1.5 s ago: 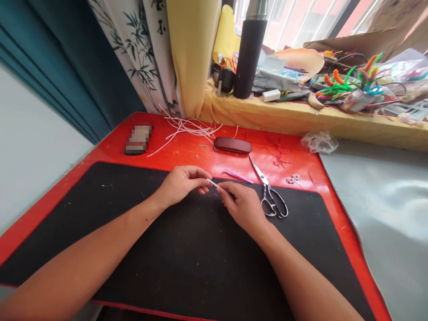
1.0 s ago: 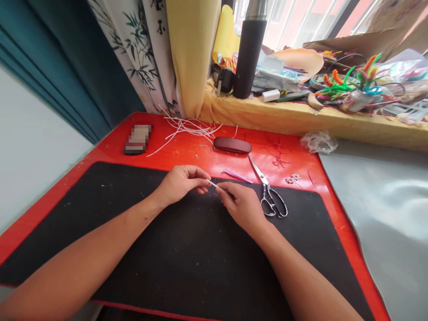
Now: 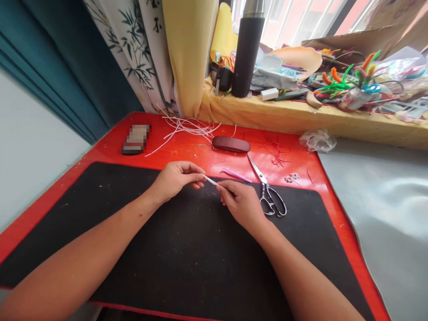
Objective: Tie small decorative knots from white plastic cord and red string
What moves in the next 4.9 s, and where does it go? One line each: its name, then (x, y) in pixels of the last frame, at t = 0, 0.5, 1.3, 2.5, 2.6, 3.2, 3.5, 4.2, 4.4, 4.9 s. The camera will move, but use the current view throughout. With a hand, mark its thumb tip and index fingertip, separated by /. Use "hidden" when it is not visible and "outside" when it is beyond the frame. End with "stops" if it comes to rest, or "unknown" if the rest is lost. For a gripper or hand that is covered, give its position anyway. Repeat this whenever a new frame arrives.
small bundle of short white plastic cords: (211, 181) (209, 177) (215, 183) (213, 180) (213, 180) (213, 180) (213, 179) (209, 173) (207, 170) (218, 187)
left hand: (209, 177)/(204, 175) (204, 171)/(198, 168) (211, 181)/(210, 179) (210, 177)/(206, 174) (210, 177)/(206, 175) (210, 177)/(206, 174) (210, 176)/(205, 173) (204, 169)/(199, 166) (201, 166)/(196, 164) (213, 183)/(210, 180)
right hand: (219, 187)/(214, 193) (222, 185)/(218, 191) (216, 189)/(218, 175) (219, 187)/(215, 191) (218, 187)/(214, 190) (219, 186)/(216, 194) (220, 186)/(217, 195) (222, 184)/(217, 191) (226, 178)/(222, 184) (226, 173)/(215, 183)

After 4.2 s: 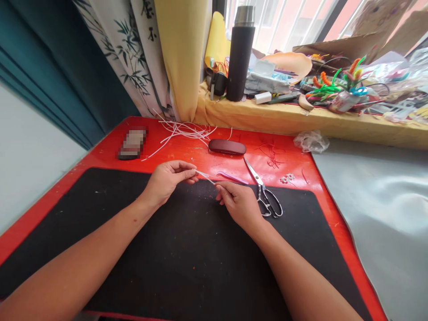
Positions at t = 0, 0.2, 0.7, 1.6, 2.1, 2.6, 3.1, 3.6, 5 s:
small bundle of short white plastic cords: (205, 177) (203, 173) (214, 190) (214, 193) (214, 189) stops
left hand: (199, 172)/(195, 170) (197, 170)/(192, 167) (209, 186)/(206, 184) (208, 187)/(206, 183) (210, 186)/(211, 182) (210, 185)/(207, 188) (210, 183)/(208, 187) stops
right hand: (218, 187)/(213, 194) (222, 181)/(218, 187) (221, 176)/(211, 186) (214, 186)/(209, 198) (214, 187)/(210, 198) (207, 189)/(205, 199) (209, 189)/(209, 198) (209, 190)/(210, 198) (209, 196)/(207, 187)

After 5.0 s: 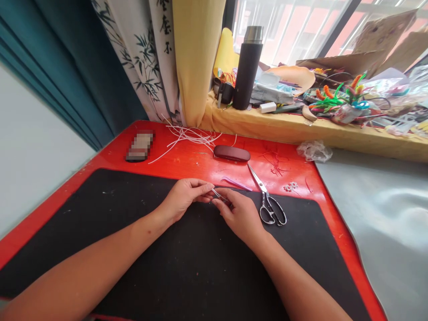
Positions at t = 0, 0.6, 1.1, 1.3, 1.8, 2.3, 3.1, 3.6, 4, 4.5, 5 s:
right hand: (214, 201)/(212, 192) (221, 197)/(214, 193) stops

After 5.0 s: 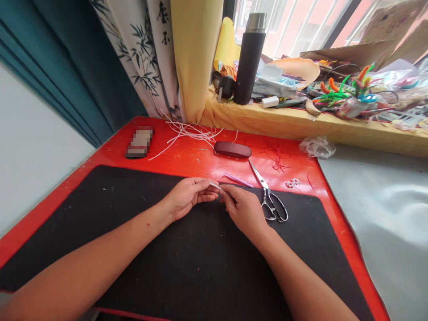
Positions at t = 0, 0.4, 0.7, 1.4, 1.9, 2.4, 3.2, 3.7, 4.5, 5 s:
right hand: (223, 193)/(217, 191) (223, 193)/(216, 192) (223, 194)/(216, 192) (222, 194)/(214, 191) (222, 190)/(217, 195) stops

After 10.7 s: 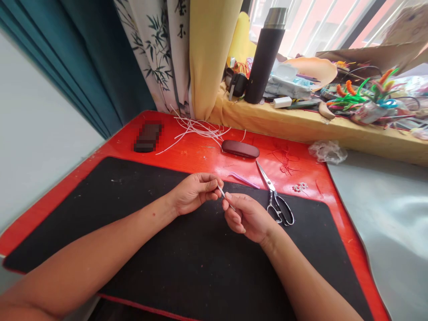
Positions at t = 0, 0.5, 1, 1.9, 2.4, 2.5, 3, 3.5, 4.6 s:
left hand: (221, 183)/(221, 187) (222, 183)/(223, 184) (221, 182)/(224, 188) (223, 179)/(225, 182) (225, 182)/(228, 183) (227, 183)/(230, 187) (225, 180)/(226, 185) (218, 174)/(219, 179) (227, 188)/(224, 197)
right hand: (226, 193)/(224, 208) (227, 192)/(224, 207) (226, 192)/(225, 206) (228, 189)/(224, 202) (229, 188)/(225, 202) (229, 187)/(225, 201) (227, 189)/(218, 201) (224, 190)/(224, 188) (225, 191)/(226, 198)

